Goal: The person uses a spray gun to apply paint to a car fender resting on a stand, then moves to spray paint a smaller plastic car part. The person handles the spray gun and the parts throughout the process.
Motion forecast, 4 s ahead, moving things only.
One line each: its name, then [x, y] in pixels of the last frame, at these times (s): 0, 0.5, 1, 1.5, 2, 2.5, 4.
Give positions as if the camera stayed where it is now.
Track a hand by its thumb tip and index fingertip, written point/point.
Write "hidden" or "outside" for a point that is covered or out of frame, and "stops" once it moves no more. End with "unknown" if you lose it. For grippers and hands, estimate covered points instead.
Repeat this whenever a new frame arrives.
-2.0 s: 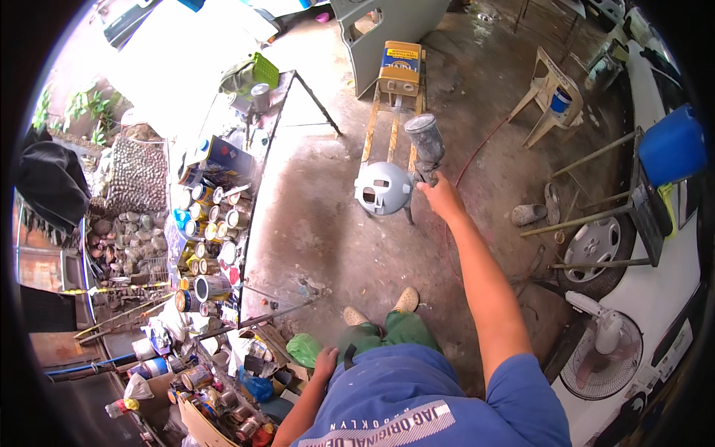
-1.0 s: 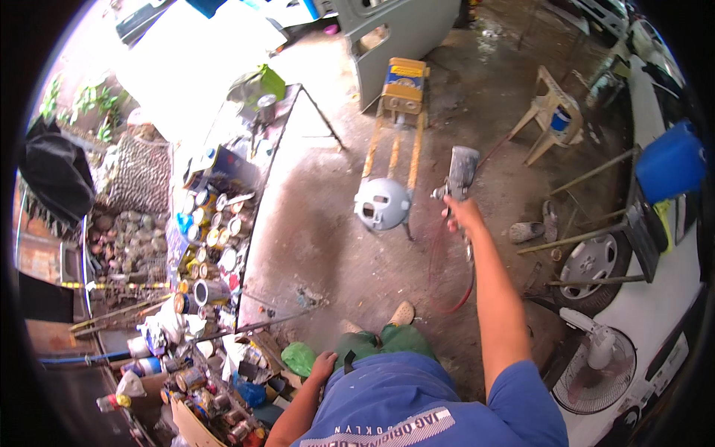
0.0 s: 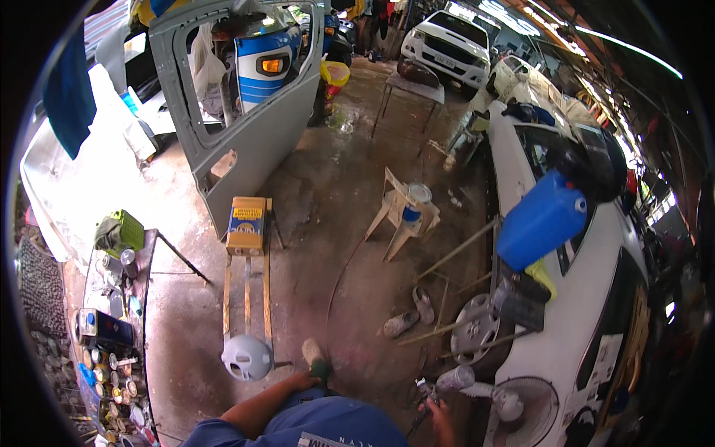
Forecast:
metal paint spray gun with cup: [446, 383] [444, 310] [459, 222] [432, 217] [431, 213] hidden hidden
left hand: [321, 380]/[314, 376] [320, 344]/[321, 344] [319, 316]/[316, 320] [343, 293]/[337, 302] [355, 307]/[350, 315] [372, 285]/[366, 290] [251, 389]/[262, 384]
right hand: [428, 401]/[428, 399] [426, 328]/[430, 326] [443, 233]/[445, 235] [423, 225]/[426, 227] [426, 224]/[431, 227] [423, 176]/[425, 175] [312, 253]/[315, 252]

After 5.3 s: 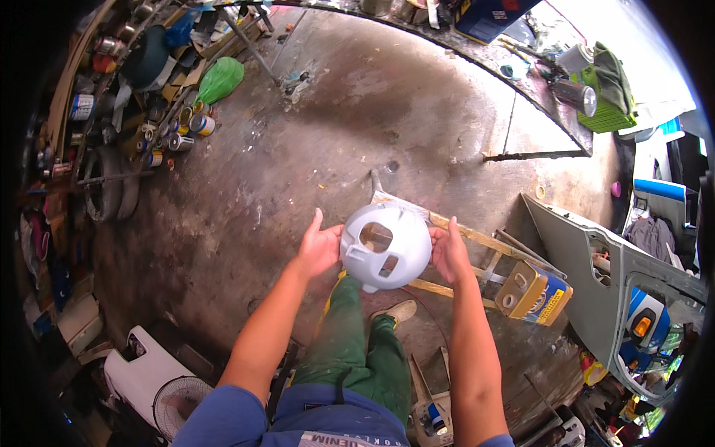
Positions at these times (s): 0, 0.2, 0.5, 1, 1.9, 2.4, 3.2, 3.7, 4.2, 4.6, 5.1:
gray dome-shaped plastic part: [385, 246] [404, 284] [467, 371] [515, 444] [568, 438] outside outside outside outside [533, 446] [539, 430]
left hand: [315, 209]/[358, 228] [322, 226]/[375, 258] [407, 320]/[445, 360] outside outside/[590, 423] [563, 446]/[609, 417] [507, 423]/[549, 419] [534, 411]/[546, 411] [556, 427]/[548, 427] [541, 416]/[528, 421] [553, 399]/[538, 408]
right hand: [454, 218]/[421, 234] [488, 254]/[449, 269] [538, 331]/[499, 327] [523, 409]/[507, 393] [573, 409]/[581, 385] outside/[586, 441] outside outside outside outside [525, 446]/[529, 445]

